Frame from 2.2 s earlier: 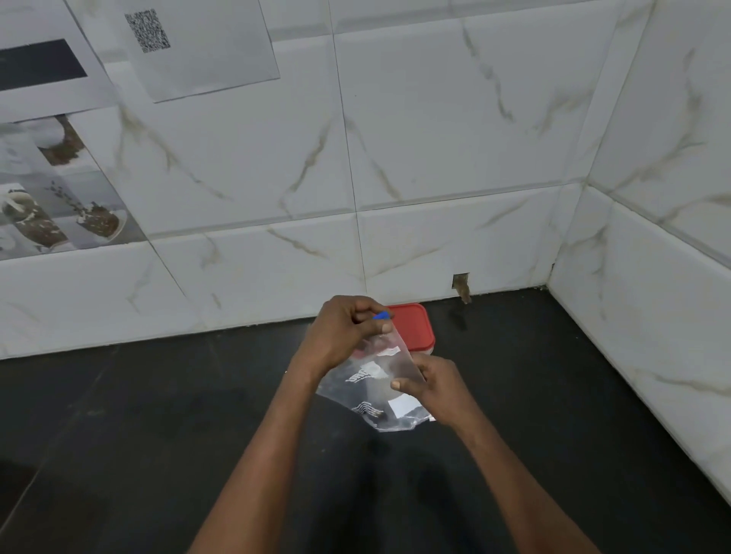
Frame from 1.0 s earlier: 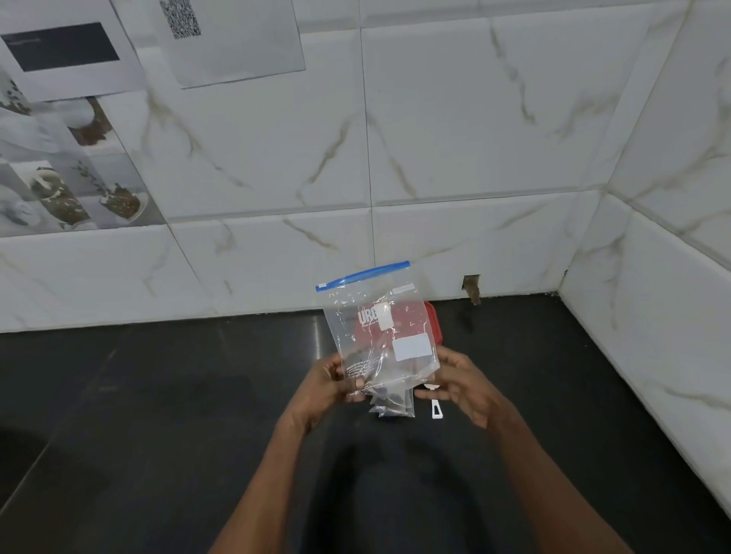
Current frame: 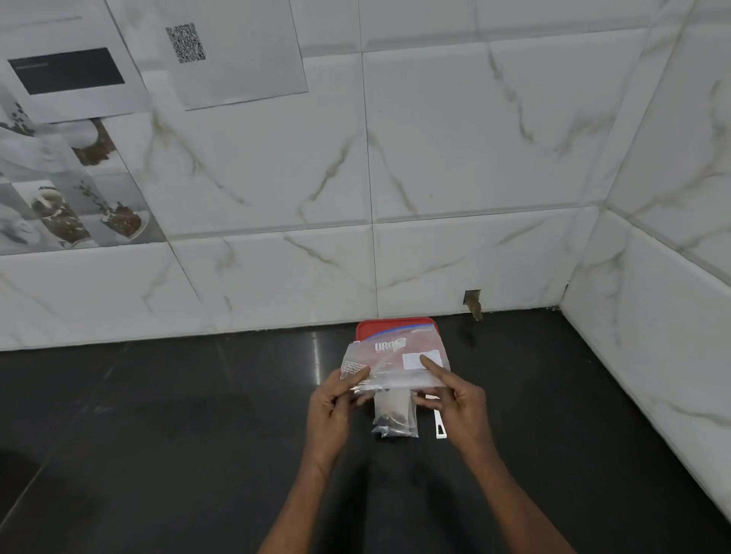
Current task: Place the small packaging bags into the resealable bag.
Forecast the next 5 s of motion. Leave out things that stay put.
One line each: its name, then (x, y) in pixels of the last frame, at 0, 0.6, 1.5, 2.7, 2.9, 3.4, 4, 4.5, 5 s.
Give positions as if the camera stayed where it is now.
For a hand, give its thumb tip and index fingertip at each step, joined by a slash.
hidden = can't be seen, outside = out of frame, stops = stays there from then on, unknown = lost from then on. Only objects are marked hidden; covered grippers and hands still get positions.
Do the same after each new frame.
clear resealable bag with blue zipper: (395, 358) (392, 401) (384, 382) (383, 384) (374, 370) (347, 343) (311, 390) (323, 383) (325, 387)
left hand: (351, 389)/(370, 369) (350, 381)/(324, 347) (344, 355)/(334, 338) (342, 344)/(349, 342) (333, 336)/(341, 334) (297, 308)/(307, 307) (285, 371)/(282, 353) (297, 378)/(291, 358) (300, 373)/(302, 357)
right hand: (438, 385)/(421, 361) (423, 378)/(434, 357) (414, 371)/(434, 333) (406, 322)/(405, 328) (424, 316)/(423, 321) (387, 373)/(386, 363) (349, 418)/(343, 411) (358, 410)/(358, 409) (356, 415)/(356, 406)

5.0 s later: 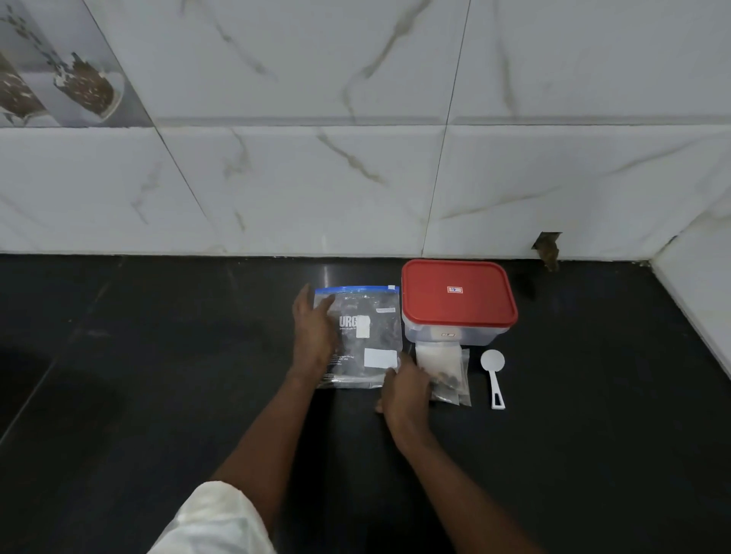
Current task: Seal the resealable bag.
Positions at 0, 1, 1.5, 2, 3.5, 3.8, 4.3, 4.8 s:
clear resealable bag with blue zipper: (360, 337) (353, 319) stops
red plastic lid: (457, 292) (457, 292) (457, 292) (456, 292) (396, 362) (365, 416) (372, 421) (378, 413)
left hand: (329, 317)/(331, 297) (381, 336)/(372, 304) (376, 298)/(378, 294) (399, 298)/(402, 305) (307, 320)/(337, 348) (307, 401)/(305, 389) (322, 394)/(310, 391) (423, 383)/(427, 396)
right hand: (395, 372)/(394, 361) (416, 419)/(402, 406) (491, 351)/(489, 343) (517, 297)/(518, 301) (449, 363)/(445, 352) (421, 429)/(403, 405) (419, 419)/(412, 413) (455, 378)/(460, 376)

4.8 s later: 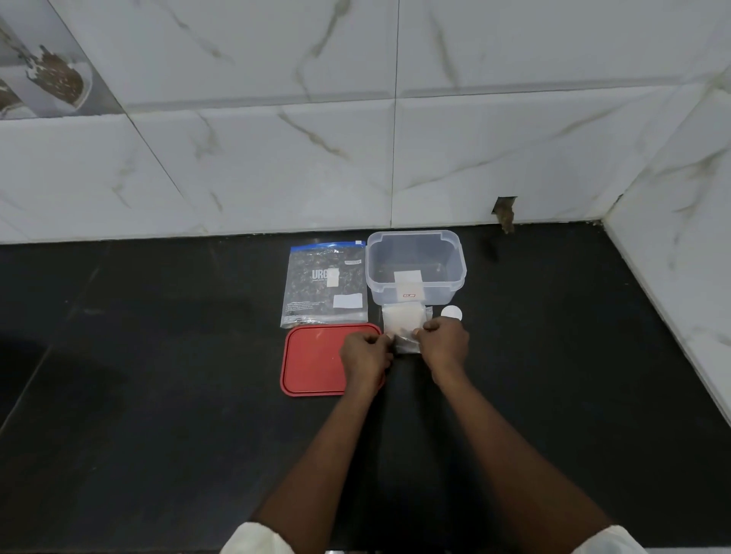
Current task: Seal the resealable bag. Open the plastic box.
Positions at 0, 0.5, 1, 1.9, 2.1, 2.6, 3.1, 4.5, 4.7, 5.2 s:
small clear packet with dark contents: (403, 327) (402, 316) (395, 303) (433, 268) (433, 268) (432, 271) (432, 271) hidden hidden hidden
small clear packet with brownish contents: hidden hidden hidden (406, 329) (406, 329) (406, 329) (407, 329) (433, 270) (434, 270) (439, 272)
left hand: (387, 336)/(391, 347) (398, 333)/(388, 330) (396, 320)/(393, 315) (419, 272)/(413, 266) (412, 270)/(410, 264) (413, 255)/(417, 251) (410, 339)/(391, 340) (423, 275)/(412, 273) (424, 272)/(408, 265) (425, 280)/(425, 267)
right hand: (416, 331)/(421, 329) (424, 332)/(419, 331) (444, 307)/(438, 308) (460, 268)/(459, 255) (461, 268)/(461, 253) (463, 267)/(461, 258) (464, 269)/(460, 262) (461, 267)/(461, 252) (462, 267)/(461, 254) (461, 268)/(458, 258)

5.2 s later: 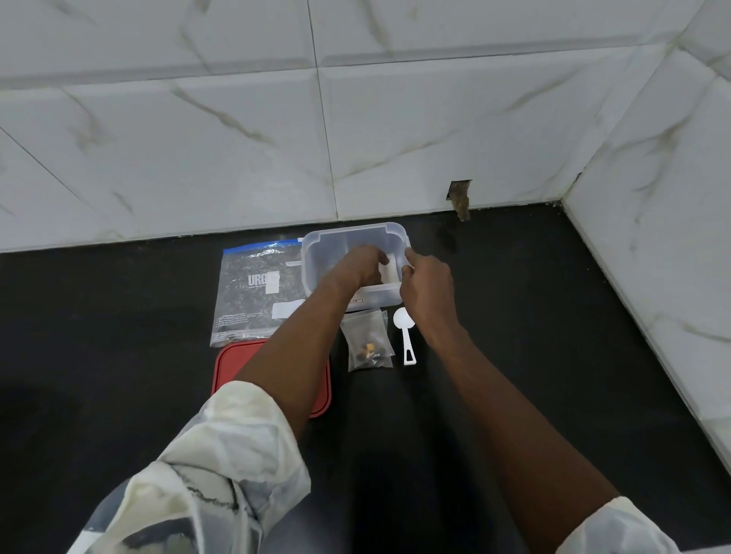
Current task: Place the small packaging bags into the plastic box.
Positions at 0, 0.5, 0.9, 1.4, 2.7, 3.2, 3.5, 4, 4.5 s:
small clear packet with brownish contents: (388, 271) (368, 270) (368, 270) (368, 270) (368, 270) (368, 270) (368, 270) (368, 270) hidden
small clear packet with orange contents: (367, 339) (367, 339) (361, 339) (335, 328) (327, 279) (328, 279) (328, 279) (328, 279) hidden
small clear packet with dark contents: hidden hidden hidden (355, 347) (355, 347) (355, 347) (352, 343) (339, 307) (324, 270)
left hand: (376, 279)/(377, 264) (294, 263)/(289, 265) (302, 276)/(297, 270) stops
right hand: (410, 266)/(408, 254) (402, 302)/(399, 310) (381, 334)/(386, 334) (357, 320)/(351, 329) (338, 288)/(334, 274) (376, 327)/(385, 327) (382, 345)/(382, 340) (364, 318)/(367, 299) (350, 275)/(353, 262)

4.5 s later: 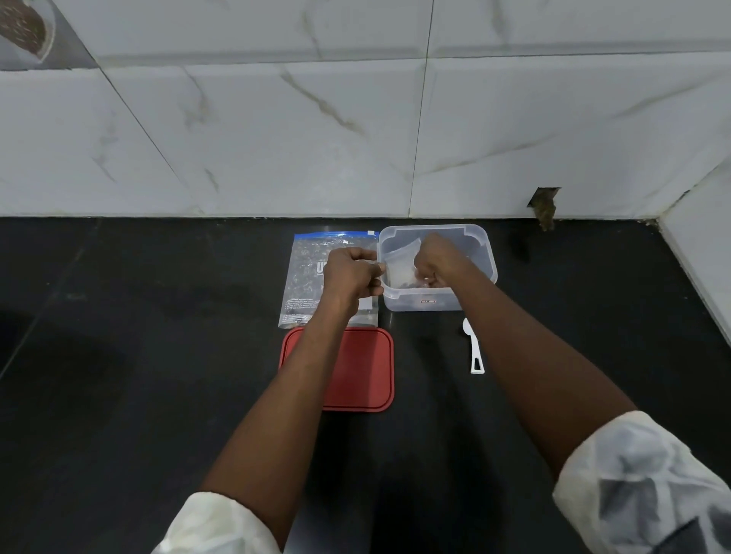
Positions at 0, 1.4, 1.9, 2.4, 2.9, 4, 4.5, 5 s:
red plastic lid: (343, 369) (343, 369) (343, 369) (343, 369) (343, 369) (340, 372) (330, 364) (440, 183)
small clear packet with dark contents: (403, 266) (399, 274) (424, 280) (432, 276) (430, 274) (424, 275) stops
left hand: (379, 272)/(374, 261) (381, 272)/(371, 260) (422, 258)/(422, 246) (411, 277)/(413, 260) (412, 275)/(410, 260) (287, 329)/(290, 340) (264, 322)/(266, 343) (366, 187)/(361, 197)
right hand: (422, 274)/(425, 261) (406, 287)/(412, 263) (434, 282)/(440, 269) (436, 276)/(442, 260) (436, 277)/(446, 263) (410, 337)/(414, 349) (399, 337)/(396, 348) (516, 177)/(514, 191)

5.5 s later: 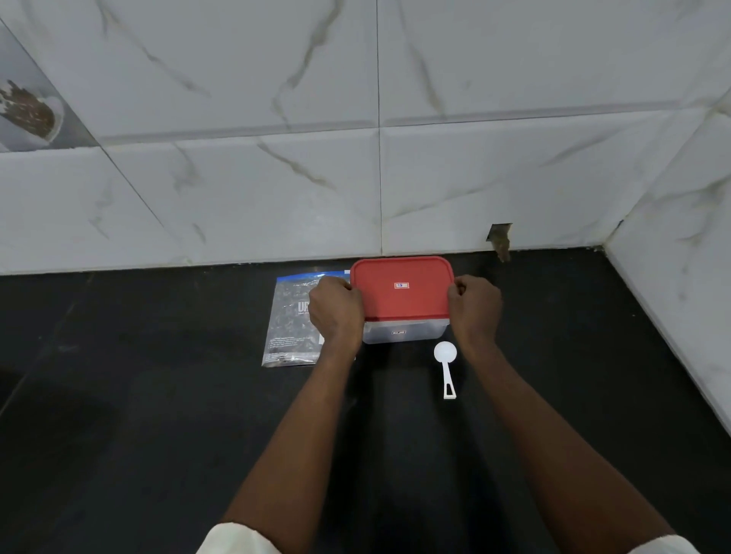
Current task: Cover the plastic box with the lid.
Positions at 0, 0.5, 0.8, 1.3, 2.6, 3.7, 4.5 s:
white plastic measuring spoon: (447, 368) (447, 368) (447, 368) (447, 368) (445, 365) (431, 272) (436, 275)
left hand: (346, 296)/(354, 295) (347, 299)/(348, 291) (364, 271)/(357, 248) (375, 274)/(366, 257) (341, 382)/(336, 365) stops
right hand: (458, 288)/(452, 297) (457, 283)/(450, 286) (439, 278)/(446, 244) (416, 277)/(433, 253) (443, 377)/(450, 385) (435, 308)/(436, 302) (436, 302)/(440, 294)

